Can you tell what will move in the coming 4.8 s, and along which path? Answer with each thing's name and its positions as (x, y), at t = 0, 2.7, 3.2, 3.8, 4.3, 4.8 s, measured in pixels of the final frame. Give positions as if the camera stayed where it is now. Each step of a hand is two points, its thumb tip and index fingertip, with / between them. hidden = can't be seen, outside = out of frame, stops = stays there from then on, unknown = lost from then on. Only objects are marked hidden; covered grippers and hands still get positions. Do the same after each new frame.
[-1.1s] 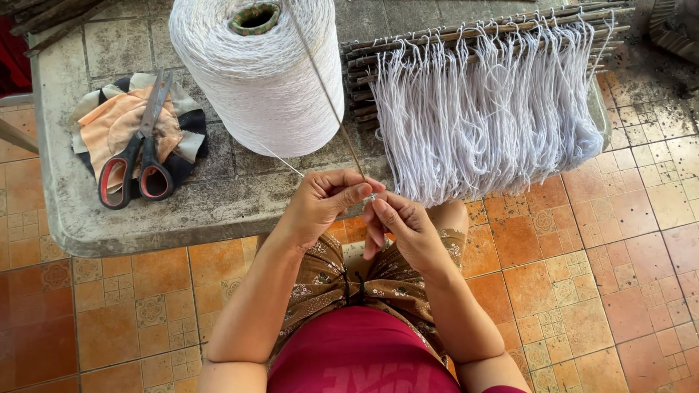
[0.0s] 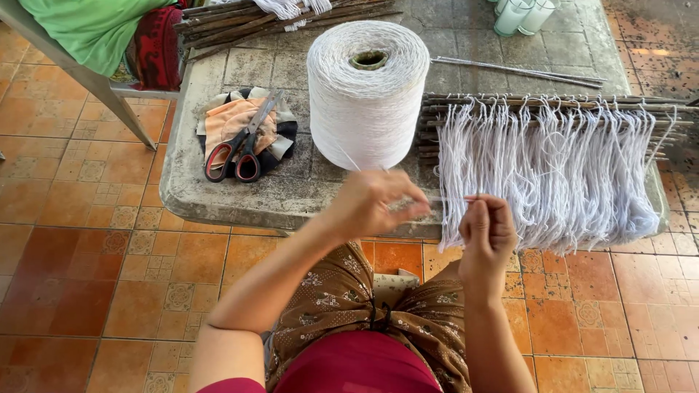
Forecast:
thin wooden stick: (450, 199) hidden (509, 264) (348, 160) (393, 153) (391, 146)
strand of white thread: (356, 166) (431, 130) (329, 284) (330, 209) stops
left hand: (421, 209)/(424, 206) (419, 2)/outside (379, 197)/(403, 173) (427, 224)/(432, 215) (425, 214)/(422, 208) (423, 213)/(421, 205)
right hand: (475, 208)/(465, 202) outside (526, 268)/(521, 266) (433, 223)/(433, 223) (410, 220)/(416, 222) (430, 220)/(413, 239)

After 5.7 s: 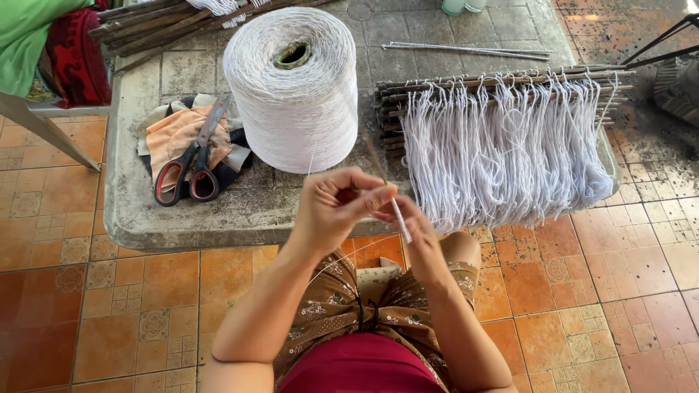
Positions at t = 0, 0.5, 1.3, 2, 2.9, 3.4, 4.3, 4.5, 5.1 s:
thin wooden stick: (374, 156) (357, 104) (378, 119) (355, 116) (377, 124) (370, 108) (363, 110) (364, 110) (355, 111)
strand of white thread: (310, 166) (318, 269) (322, 178) (324, 183) stops
left hand: (401, 192)/(395, 193) (394, 170)/(386, 170) (415, 193)/(413, 188) (390, 194)/(400, 180) (404, 193)/(403, 188) (404, 191)/(402, 186) (405, 197)/(407, 191) stops
right hand: (408, 216)/(375, 201) (396, 207)/(419, 188) (421, 203)/(407, 210) (410, 200)/(405, 188) (410, 200)/(392, 218) (405, 200)/(386, 199) (405, 201)/(393, 213) stops

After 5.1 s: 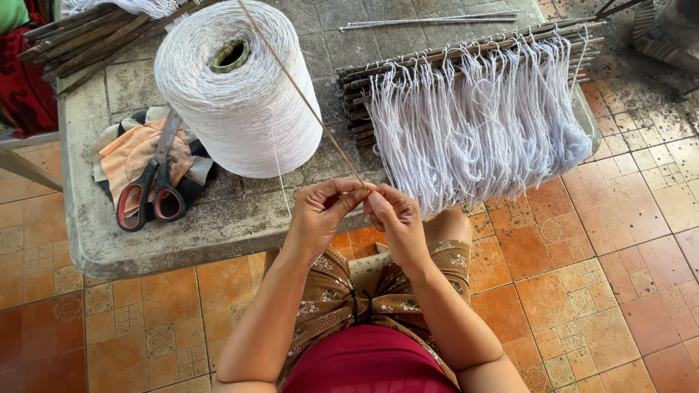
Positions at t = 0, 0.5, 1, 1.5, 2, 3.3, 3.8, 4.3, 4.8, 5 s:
thin wooden stick: (308, 106) (308, 128) (307, 116) (295, 111) (314, 127) (310, 154) (233, 108) (307, 113) (300, 108) (307, 120)
left hand: (374, 189)/(374, 183) (369, 193)/(370, 188) (372, 197)/(371, 191) (368, 196)/(359, 195) (365, 198)/(361, 195) (357, 187)/(357, 186) (360, 188)/(351, 192) (359, 191)/(356, 191) (360, 184)/(360, 180) (355, 191)/(358, 189)
right hand: (374, 195)/(366, 207) (367, 199)/(358, 212) (384, 197)/(383, 242) (361, 201)/(363, 201) (368, 206)/(356, 218) (360, 195)/(357, 206) (352, 202)/(354, 206) (357, 200)/(351, 216) (365, 198)/(355, 206) (369, 201)/(359, 215)

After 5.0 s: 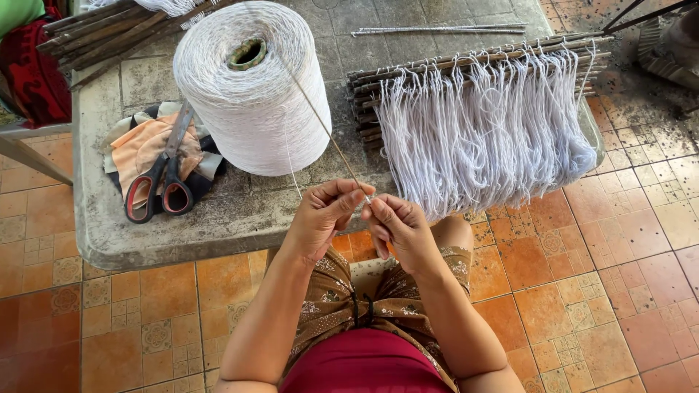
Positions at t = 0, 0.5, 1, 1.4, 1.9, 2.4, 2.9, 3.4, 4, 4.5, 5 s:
thin wooden stick: (320, 120) (302, 110) (309, 139) (304, 142) (350, 174) (297, 120) (294, 115) (322, 122) (313, 112) (313, 112) (324, 118)
left hand: (364, 191)/(367, 190) (366, 196)/(364, 195) (379, 195)/(371, 196) (372, 199)/(359, 202) (373, 199)/(365, 195) (372, 208)/(379, 202) (373, 196)/(378, 191) (372, 197)/(364, 197) (370, 196)/(368, 194) (373, 196)/(374, 192) (371, 190)/(366, 191)
right hand: (377, 202)/(366, 216) (381, 204)/(366, 218) (370, 206)/(364, 206) (369, 209)/(366, 217) (369, 215)/(362, 218) (390, 204)/(376, 214) (378, 213)/(368, 221) (367, 213)/(364, 210) (377, 206)/(370, 229) (385, 206)/(379, 219) (365, 206)/(374, 198)

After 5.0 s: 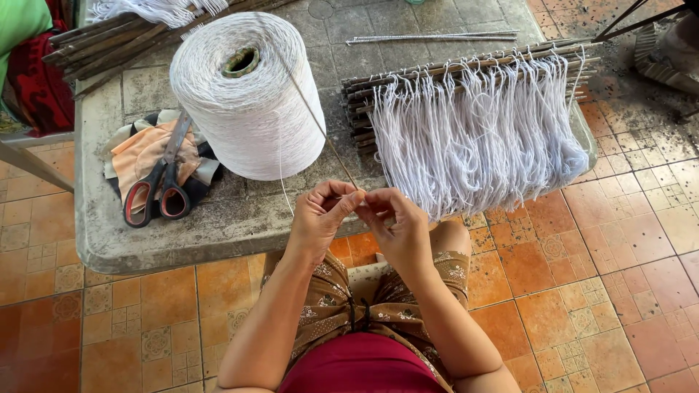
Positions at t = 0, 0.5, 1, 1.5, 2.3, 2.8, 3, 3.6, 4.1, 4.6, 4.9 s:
thin wooden stick: (317, 123) (284, 111) (299, 115) (327, 130) (324, 110) (307, 106) (297, 113) (346, 157) (275, 120) (300, 118) (298, 116)
strand of white thread: (284, 190) (287, 184) (285, 188) (276, 195) (285, 189) (296, 183) stops
right hand: (357, 208)/(366, 200) (361, 207)/(359, 205) (371, 204)/(368, 207) (373, 205)/(363, 220) (376, 201)/(370, 217) (375, 199)/(372, 190) (371, 198)/(368, 189) (376, 201)/(368, 220) (360, 203)/(365, 207) (356, 213)/(357, 208) (367, 205)/(357, 211)

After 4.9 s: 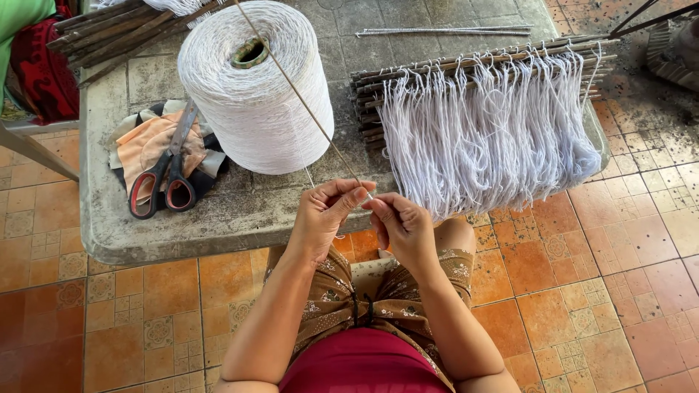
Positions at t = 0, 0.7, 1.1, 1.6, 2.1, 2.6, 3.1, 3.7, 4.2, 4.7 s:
thin wooden stick: (308, 110) (290, 119) (301, 117) (272, 116) (282, 122) (269, 114) (266, 121) (316, 108) (294, 120) (299, 146)
right hand: (376, 202)/(366, 208) (368, 205)/(367, 203) (379, 206)/(367, 211) (378, 201)/(368, 209) (372, 209)/(368, 221) (379, 207)/(373, 224) (368, 206)/(376, 197) (381, 200)/(373, 225) (379, 191)/(380, 192) (384, 194)/(378, 189)

